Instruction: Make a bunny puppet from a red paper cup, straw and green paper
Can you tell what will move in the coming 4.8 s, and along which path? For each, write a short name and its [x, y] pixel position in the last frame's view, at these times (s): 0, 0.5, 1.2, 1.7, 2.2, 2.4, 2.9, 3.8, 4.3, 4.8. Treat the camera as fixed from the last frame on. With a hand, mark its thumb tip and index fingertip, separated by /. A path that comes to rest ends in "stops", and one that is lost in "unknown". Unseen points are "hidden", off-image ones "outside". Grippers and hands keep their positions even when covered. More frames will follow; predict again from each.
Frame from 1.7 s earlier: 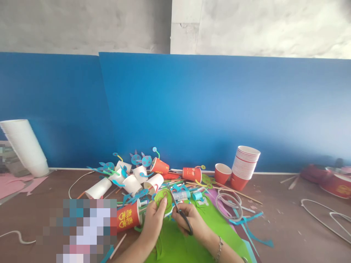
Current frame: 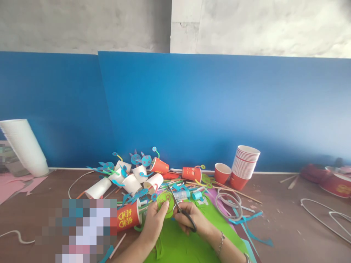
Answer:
black-handled scissors: [179, 209] [180, 210] [182, 211] [181, 212] [182, 212] [182, 212] [186, 212] [190, 202] [190, 196] [182, 202]
green paper face cutout: [166, 204] [165, 205] [164, 206] [165, 206] [165, 206] [164, 207] [165, 210] [168, 213] [174, 193] [164, 196]
left hand: [170, 200]/[170, 209] [169, 201]/[169, 209] [169, 202]/[169, 208] [170, 202]/[170, 206] [169, 203]/[168, 210] [169, 203]/[168, 209] [170, 206]/[170, 208] [173, 211]/[174, 213] [177, 205]/[178, 210] [170, 199]/[168, 217]
right hand: [172, 217]/[175, 218] [174, 216]/[178, 222] [177, 219]/[179, 223] [176, 219]/[178, 222] [178, 220]/[180, 224] [179, 220]/[180, 225] [183, 223]/[185, 227] [184, 209]/[184, 214] [182, 192]/[184, 201] [173, 204]/[174, 210]

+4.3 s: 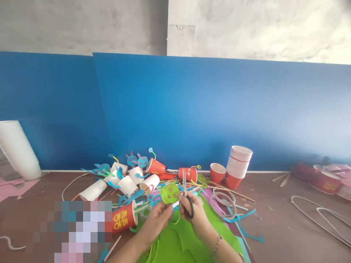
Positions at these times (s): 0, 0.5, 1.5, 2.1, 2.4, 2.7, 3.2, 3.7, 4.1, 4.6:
black-handled scissors: [186, 196] [177, 202] [174, 207] [174, 207] [173, 209] stops
green paper face cutout: [170, 194] [160, 196] [160, 197] [160, 197] [159, 198] [158, 199] stops
left hand: [172, 205]/[174, 210] [166, 200]/[164, 217] [165, 200]/[163, 218] [164, 200]/[160, 219] unknown
right hand: [177, 192]/[180, 201] [168, 205]/[170, 210] [164, 213]/[167, 216] [165, 212]/[170, 218] [162, 215]/[168, 220] stops

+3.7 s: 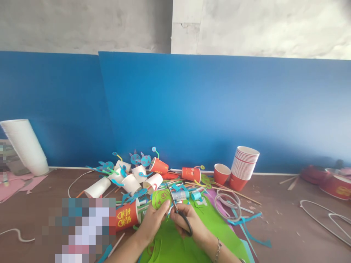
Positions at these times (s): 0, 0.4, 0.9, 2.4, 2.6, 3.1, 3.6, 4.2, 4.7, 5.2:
black-handled scissors: [176, 210] [176, 210] [176, 210] [176, 212] [176, 212] [176, 212] [177, 212] [180, 208] [182, 201] [176, 209]
green paper face cutout: [161, 199] [160, 199] [161, 200] [161, 203] [162, 203] [161, 203] [160, 203] [161, 205] [170, 200] [165, 194]
right hand: [167, 215]/[173, 222] [167, 216]/[172, 222] [167, 216]/[172, 221] [167, 220]/[170, 221] [167, 220]/[170, 222] [169, 219]/[173, 223] [169, 221]/[175, 225] [172, 214]/[174, 219] [173, 202]/[178, 209] [165, 214]/[169, 216]

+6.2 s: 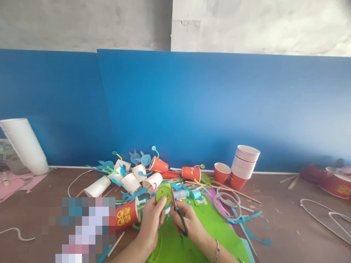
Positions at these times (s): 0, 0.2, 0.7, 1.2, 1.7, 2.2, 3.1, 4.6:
green paper face cutout: [164, 194] [164, 194] [162, 197] [162, 197] [163, 197] [162, 199] [162, 201] hidden
right hand: [166, 212]/[172, 217] [166, 212]/[172, 217] [165, 215]/[169, 218] [165, 214]/[171, 218] [166, 215]/[172, 219] [167, 215]/[173, 220] [167, 218]/[173, 220] [171, 219]/[174, 219]

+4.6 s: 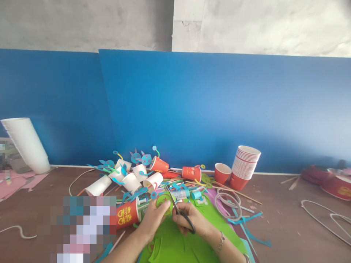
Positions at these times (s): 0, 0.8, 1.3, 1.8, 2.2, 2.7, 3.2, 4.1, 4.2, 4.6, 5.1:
black-handled scissors: [178, 210] [179, 211] [180, 211] [181, 211] [181, 212] [182, 213] [183, 214] [184, 217] [184, 217] [184, 216] [181, 203]
green paper face cutout: hidden [164, 206] [165, 206] [166, 209] [166, 209] [167, 211] [167, 214] [168, 219] [168, 219] [168, 219] [168, 203]
right hand: [171, 218]/[175, 219] [173, 219]/[178, 222] [174, 220]/[178, 222] [176, 221]/[179, 222] [177, 224]/[180, 223] [179, 225]/[182, 225] [180, 225]/[182, 228] [183, 231]/[184, 233] [183, 231]/[185, 234] [182, 226]/[182, 229] [174, 208]/[177, 209]

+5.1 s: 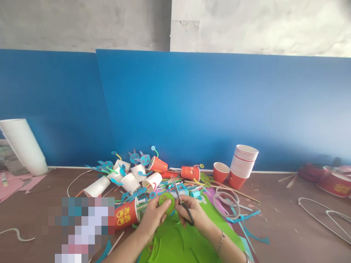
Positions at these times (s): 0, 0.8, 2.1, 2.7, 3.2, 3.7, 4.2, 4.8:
black-handled scissors: [180, 202] [175, 210] [181, 199] [183, 199] [183, 199] [184, 197] [185, 197] [182, 203]
green paper face cutout: [167, 203] [162, 200] [171, 198] [173, 200] [173, 200] [174, 195] [163, 212] [166, 259]
left hand: [173, 199]/[171, 203] [168, 195]/[165, 203] [163, 191]/[168, 200] [172, 200]/[171, 205] [171, 198]/[168, 203] [173, 201]/[170, 208] [157, 215]/[153, 218] [155, 240]/[157, 244]
right hand: [173, 208]/[176, 209] [166, 219]/[169, 218] [173, 203]/[177, 208] [178, 200]/[182, 211] [176, 201]/[181, 208] [178, 198]/[182, 207] [177, 198]/[178, 199] [173, 206]/[179, 200]

